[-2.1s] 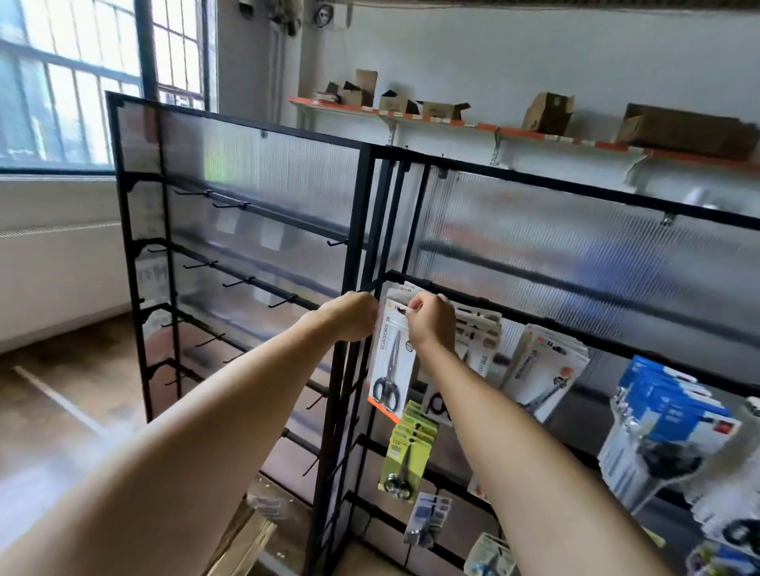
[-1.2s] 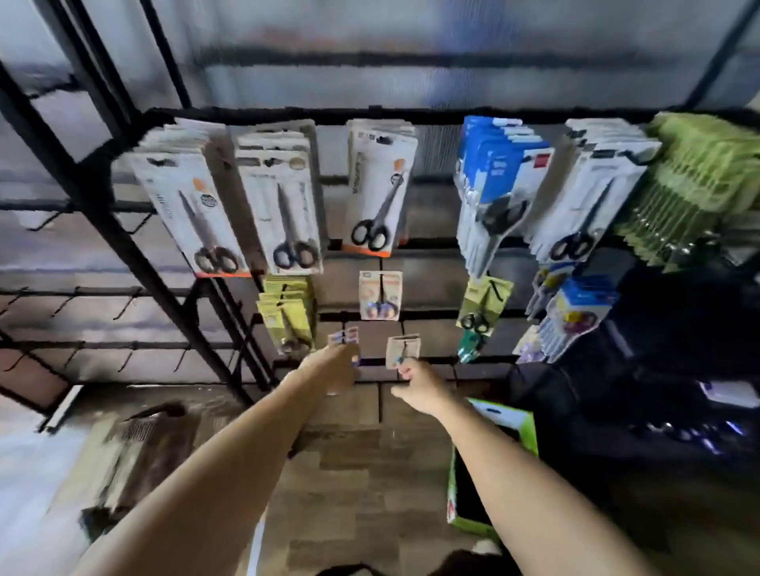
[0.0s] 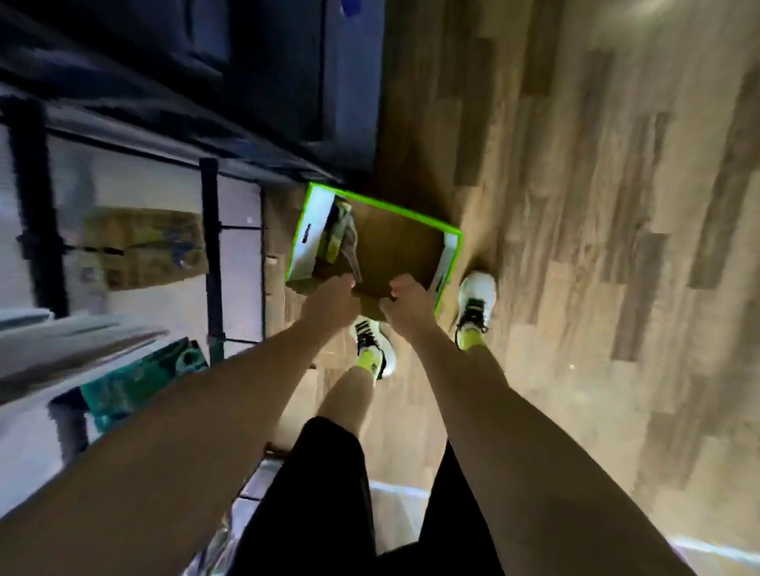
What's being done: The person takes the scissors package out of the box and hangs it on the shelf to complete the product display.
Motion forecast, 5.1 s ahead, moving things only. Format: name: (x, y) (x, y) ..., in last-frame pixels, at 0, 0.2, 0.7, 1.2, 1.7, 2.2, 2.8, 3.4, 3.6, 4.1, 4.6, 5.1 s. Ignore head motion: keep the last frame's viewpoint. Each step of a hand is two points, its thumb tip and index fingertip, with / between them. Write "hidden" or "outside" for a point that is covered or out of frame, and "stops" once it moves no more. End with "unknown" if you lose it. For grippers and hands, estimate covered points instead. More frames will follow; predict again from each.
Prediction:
pink scissors in blue-topped package: (349, 241) (349, 241) (349, 241) (353, 243) (385, 267) (322, 324) outside hidden hidden hidden hidden hidden
black scissors on yellow-green card: (334, 232) (334, 232) (334, 232) (339, 225) (362, 265) hidden hidden hidden hidden hidden hidden hidden
left hand: (351, 300)/(349, 293) (348, 294)/(344, 284) (339, 259)/(335, 254) (334, 255)/(327, 251) (357, 282)/(352, 273) (294, 344)/(300, 344) outside unknown
right hand: (383, 304)/(392, 288) (381, 293)/(386, 281) (365, 269)/(367, 261) (367, 272)/(367, 265) (402, 287)/(400, 284) (356, 342)/(362, 334) outside unknown

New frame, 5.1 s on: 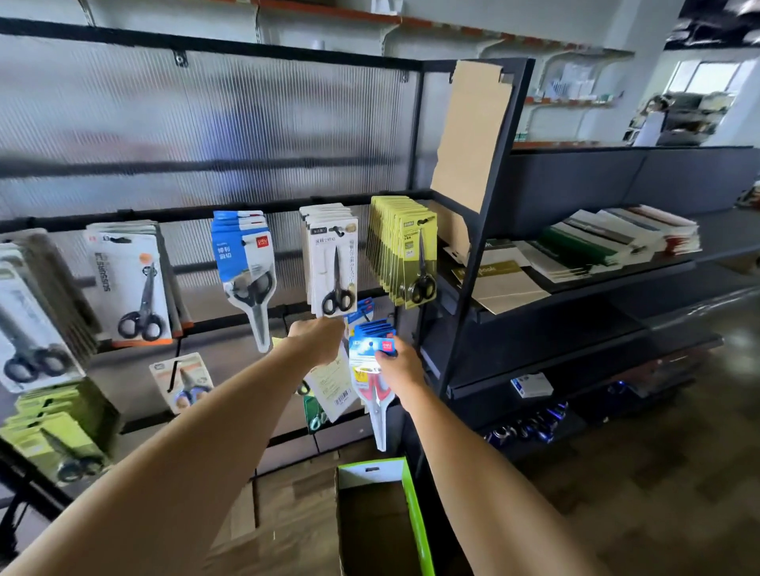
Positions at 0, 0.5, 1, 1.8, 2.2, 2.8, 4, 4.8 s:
pink scissors in blue-topped package: (374, 378) (385, 381) (378, 360) (371, 360) (378, 362) stops
black scissors on yellow-green card: (334, 385) (359, 385) (358, 375) (354, 373) (328, 383) (256, 426) (253, 428) (300, 394)
left hand: (325, 340)/(335, 336) (354, 357)/(361, 344) (352, 349)/(356, 343) (338, 349)/(343, 341) (320, 361)/(321, 359) (199, 398)/(210, 393) (175, 417)/(186, 406) (264, 370)/(277, 351)
right hand: (378, 353)/(379, 345) (394, 361)/(394, 359) (390, 341)/(387, 338) (383, 357)/(397, 358) (326, 417)/(333, 367) (262, 416)/(253, 410) (265, 408)/(271, 403) (313, 375)/(313, 375)

